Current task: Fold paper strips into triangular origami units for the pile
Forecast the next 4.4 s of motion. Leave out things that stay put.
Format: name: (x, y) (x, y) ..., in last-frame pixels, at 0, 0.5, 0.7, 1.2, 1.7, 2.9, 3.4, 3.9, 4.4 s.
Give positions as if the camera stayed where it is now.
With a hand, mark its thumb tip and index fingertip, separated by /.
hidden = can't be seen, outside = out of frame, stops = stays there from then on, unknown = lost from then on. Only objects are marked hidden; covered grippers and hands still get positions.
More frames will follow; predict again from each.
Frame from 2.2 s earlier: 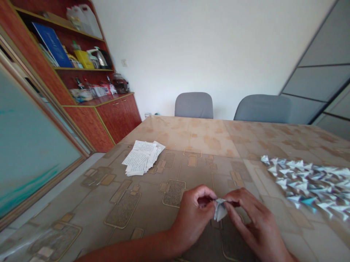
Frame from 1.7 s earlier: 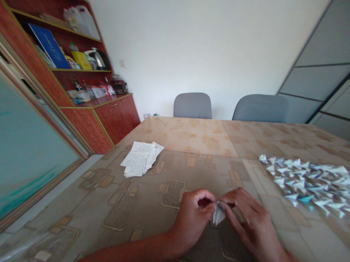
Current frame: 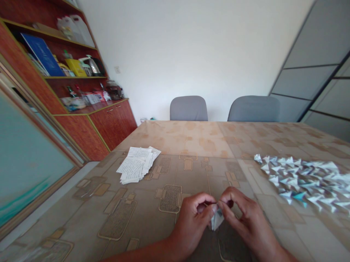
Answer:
small folded white origami paper: (217, 217) (213, 214) (214, 217) (217, 214) (215, 212) (214, 209) (214, 206) (217, 204) (217, 208)
left hand: (218, 205)/(219, 211) (215, 202)/(215, 210) (216, 205)/(217, 213) (222, 213)/(219, 214) (220, 212)/(217, 217) (216, 208)/(211, 200) (220, 211)/(210, 203) (220, 208)/(213, 205) (214, 207)/(215, 214)
right hand: (220, 203)/(223, 214) (217, 206)/(217, 212) (216, 206)/(219, 212) (218, 203)/(222, 212) (218, 206)/(221, 217) (217, 203)/(219, 211) (214, 208)/(219, 212) (218, 199)/(222, 203) (217, 201)/(220, 210)

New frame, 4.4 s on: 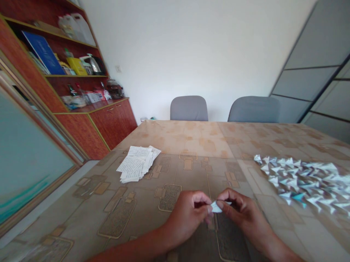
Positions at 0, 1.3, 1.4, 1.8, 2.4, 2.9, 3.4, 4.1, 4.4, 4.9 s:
small folded white origami paper: (217, 207) (217, 208) (216, 209) (211, 200) (212, 195) (214, 198) (212, 199) (215, 201) (217, 206) (208, 194)
left hand: (213, 207)/(215, 213) (215, 202)/(213, 203) (215, 200)/(212, 204) (209, 189)/(207, 199) (207, 188)/(206, 197) (207, 189)/(209, 195) (214, 198)/(208, 198) (216, 203)/(211, 211) (214, 206)/(216, 208) (207, 194)/(205, 199)
right hand: (217, 201)/(219, 210) (213, 202)/(223, 212) (213, 202)/(222, 211) (216, 197)/(217, 209) (220, 198)/(221, 208) (224, 207)/(216, 204) (217, 201)/(218, 206) (218, 199)/(218, 202) (219, 202)/(220, 209) (211, 198)/(209, 202)

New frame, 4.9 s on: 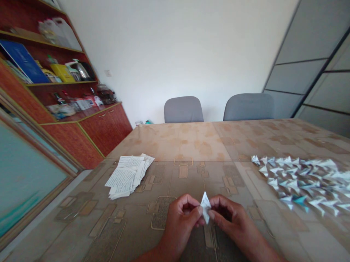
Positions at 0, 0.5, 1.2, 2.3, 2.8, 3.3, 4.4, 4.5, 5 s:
small folded white origami paper: (205, 207) (208, 208) (208, 207) (209, 211) (209, 210) (208, 211) (212, 212) stops
left hand: (204, 207)/(201, 212) (206, 212)/(206, 217) (206, 207)/(204, 211) (207, 209)/(205, 202) (210, 213)/(212, 212) (212, 215)/(209, 212) (215, 222)/(212, 211) (214, 220)/(211, 213) (213, 219)/(213, 210)
right hand: (208, 212)/(207, 216) (209, 213)/(208, 216) (211, 212)/(206, 211) (211, 209)/(211, 213) (212, 222)/(209, 214) (213, 218)/(209, 218) (217, 222)/(212, 214) (216, 223)/(210, 216) (220, 219)/(217, 220)

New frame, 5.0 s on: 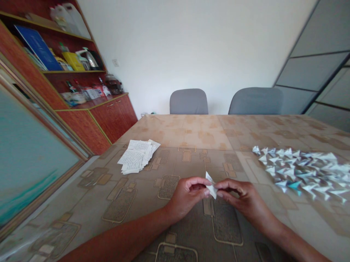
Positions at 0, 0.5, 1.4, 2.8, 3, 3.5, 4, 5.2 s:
right hand: (217, 193)/(214, 194) (220, 196)/(214, 194) (218, 199)/(214, 201) (214, 195)/(213, 187) (214, 191)/(212, 193) (216, 187)/(215, 193) (216, 189)/(216, 194) (217, 192)/(212, 187)

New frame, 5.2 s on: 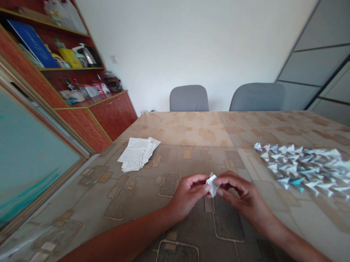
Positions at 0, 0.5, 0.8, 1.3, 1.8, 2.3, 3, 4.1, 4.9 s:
small folded white origami paper: (212, 185) (214, 185) (213, 185) (212, 185) (211, 186) (210, 187) (211, 188) (211, 194) (214, 194)
right hand: (219, 189)/(213, 185) (218, 191)/(214, 185) (215, 194)/(214, 187) (217, 193)/(215, 190) (218, 192)/(213, 187) (218, 191)/(214, 190) (218, 189)/(215, 191) (216, 193)/(210, 192) (216, 189)/(213, 192)

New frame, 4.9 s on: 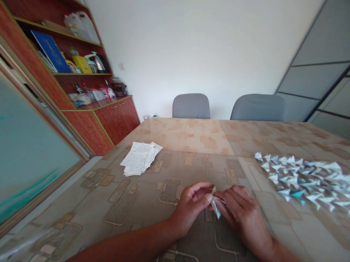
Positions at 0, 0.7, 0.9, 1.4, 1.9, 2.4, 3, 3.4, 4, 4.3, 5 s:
left hand: (214, 195)/(215, 187) (220, 211)/(216, 189) (218, 208)/(218, 195) (215, 199)/(217, 189) (217, 199)/(216, 188) (216, 200)/(215, 188) (216, 197)/(217, 195) (221, 208)/(219, 195) (218, 209)/(217, 196) (217, 209)/(214, 202) (216, 210)/(217, 203)
right hand: (217, 198)/(214, 200) (220, 204)/(217, 203) (220, 203)/(220, 204) (221, 204)/(219, 210) (217, 203)/(213, 201) (218, 199)/(216, 205) (220, 199)/(219, 204) (220, 200)/(220, 206) (224, 202)/(220, 204) (224, 203)/(219, 204) (220, 207)/(216, 206)

